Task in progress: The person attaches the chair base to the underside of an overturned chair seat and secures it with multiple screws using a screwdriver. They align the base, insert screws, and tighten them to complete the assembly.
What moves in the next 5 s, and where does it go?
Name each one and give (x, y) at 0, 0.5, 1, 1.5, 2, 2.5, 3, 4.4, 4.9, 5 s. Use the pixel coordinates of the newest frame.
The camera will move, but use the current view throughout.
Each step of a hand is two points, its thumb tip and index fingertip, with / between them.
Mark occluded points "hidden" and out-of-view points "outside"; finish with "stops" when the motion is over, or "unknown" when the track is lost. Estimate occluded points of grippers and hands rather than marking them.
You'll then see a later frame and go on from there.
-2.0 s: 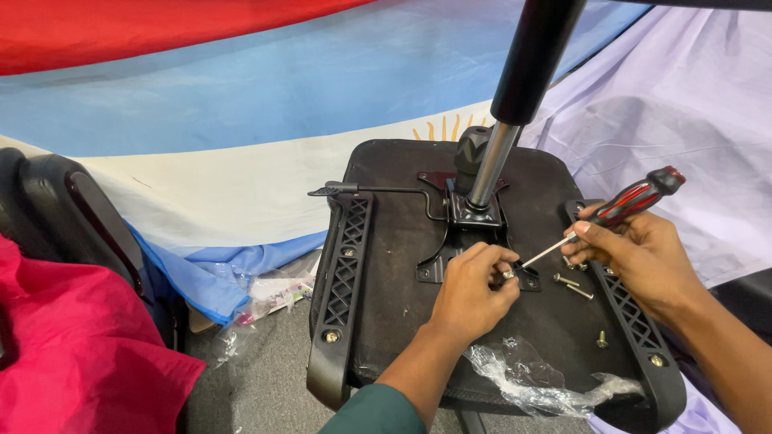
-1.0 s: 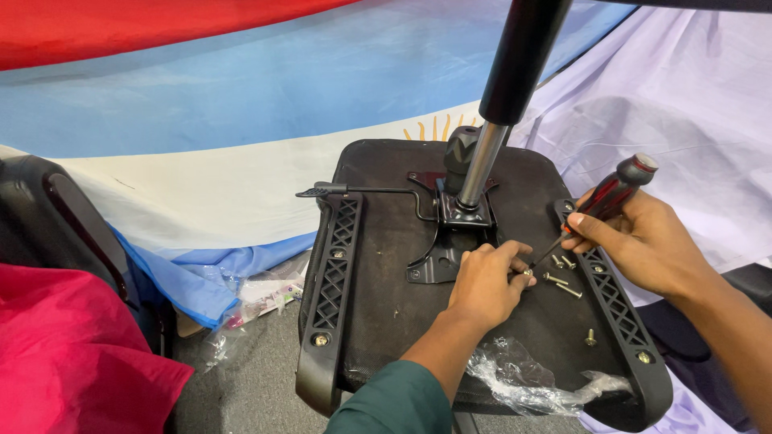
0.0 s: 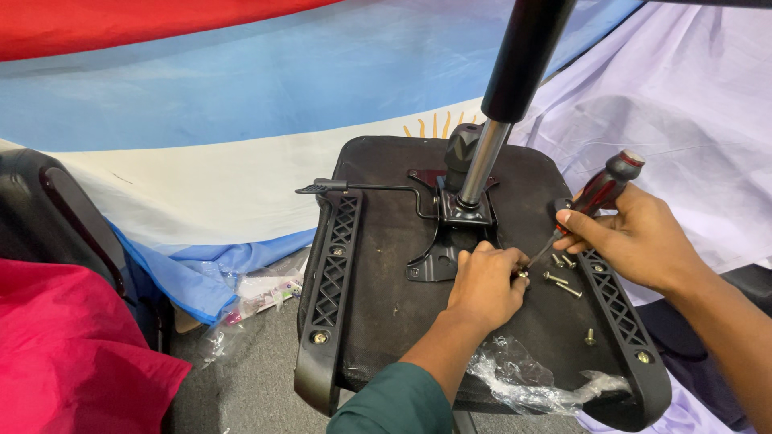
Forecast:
red and black screwdriver: (586, 209) (587, 206) (582, 207) (588, 209) (588, 209) (577, 210) (583, 226) (575, 222) stops
left hand: (526, 281)/(526, 268) (508, 282)/(521, 257) (520, 278)/(526, 267) (516, 284)/(527, 262) (524, 285)/(527, 273) stops
right hand: (566, 216)/(572, 213) (563, 214)/(575, 215) (558, 217)/(573, 218) (568, 216)/(576, 214) (567, 216)/(575, 215) (577, 212)/(589, 174) (580, 208)/(604, 190) (566, 191)/(601, 188) (564, 190)/(592, 194) (563, 196)/(585, 192)

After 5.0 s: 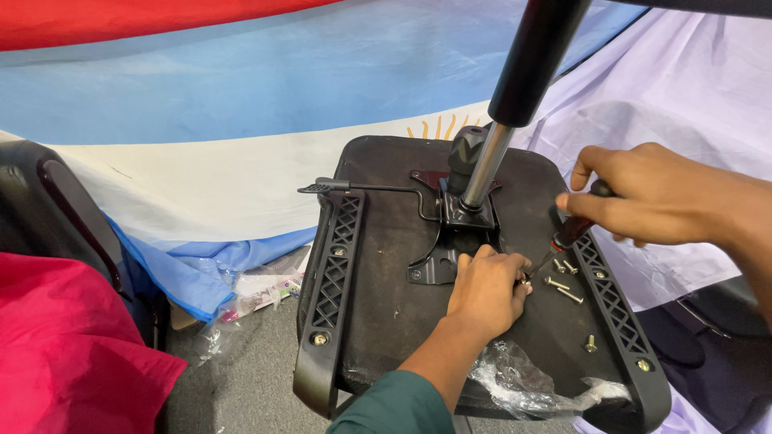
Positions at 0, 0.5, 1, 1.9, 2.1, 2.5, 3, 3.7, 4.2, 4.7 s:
right hand: (568, 204)/(590, 199) (569, 198)/(596, 204) (571, 196)/(596, 192) (571, 206)/(578, 185) (564, 205)/(588, 190) (578, 199)/(598, 193) (583, 205)/(594, 194) (567, 202)/(583, 179) (571, 200)/(588, 167) (570, 203)/(582, 177)

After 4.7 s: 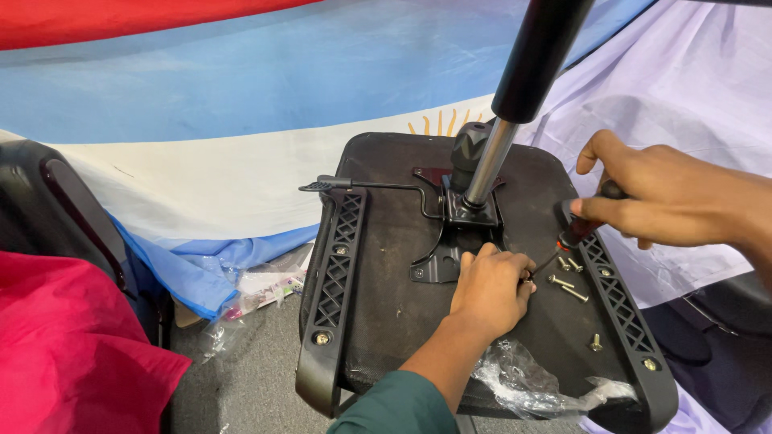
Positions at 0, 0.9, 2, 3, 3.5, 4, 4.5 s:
right hand: (576, 200)/(589, 173) (581, 202)/(603, 185) (570, 207)/(579, 187) (577, 199)/(592, 178) (577, 201)/(594, 180) (578, 198)/(593, 182) (572, 203)/(592, 190)

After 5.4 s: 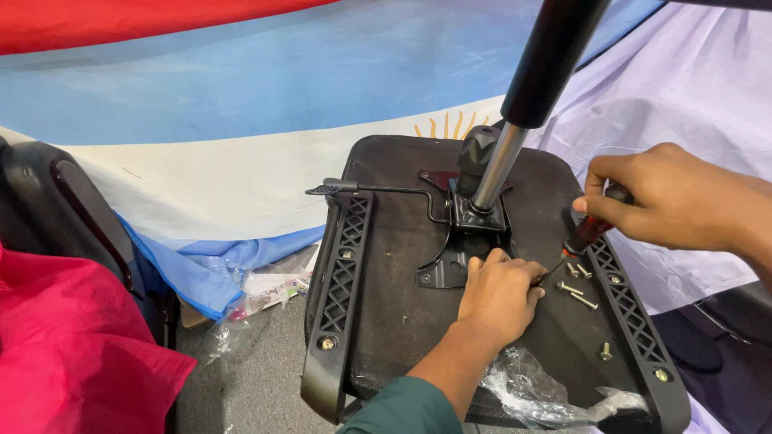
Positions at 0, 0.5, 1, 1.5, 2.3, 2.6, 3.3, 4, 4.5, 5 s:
right hand: (579, 206)/(606, 211) (579, 214)/(602, 212) (584, 209)/(609, 209) (590, 205)/(622, 214) (582, 201)/(614, 220) (589, 202)/(620, 213) (578, 219)/(599, 207) (575, 226)/(590, 201) (581, 220)/(593, 211) (584, 216)/(628, 230)

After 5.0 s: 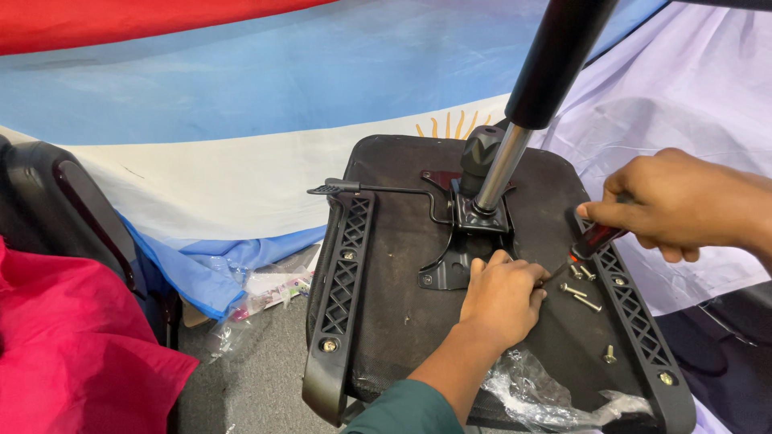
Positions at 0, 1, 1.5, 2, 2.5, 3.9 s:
right hand: (587, 217)/(632, 231) (580, 216)/(598, 209) (570, 211)/(588, 220) (591, 212)/(621, 217) (580, 212)/(605, 210) (592, 211)/(603, 207)

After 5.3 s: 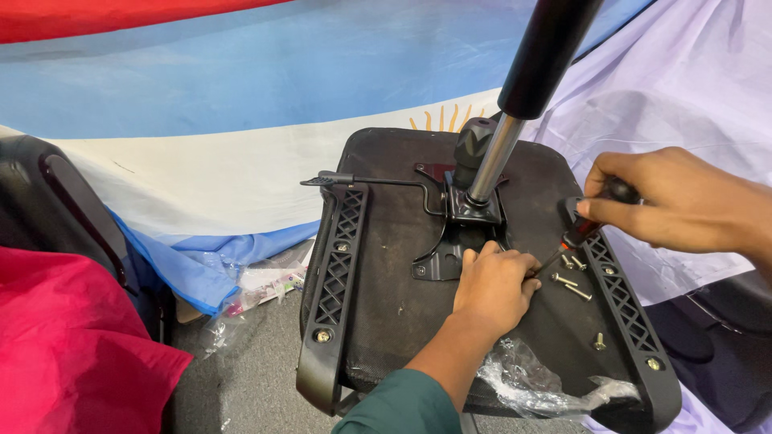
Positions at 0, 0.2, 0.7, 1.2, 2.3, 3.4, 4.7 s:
right hand: (576, 206)/(594, 205) (582, 203)/(618, 215) (582, 214)/(601, 211) (571, 211)/(598, 211) (585, 206)/(624, 212) (579, 207)/(597, 209) (583, 198)/(609, 202)

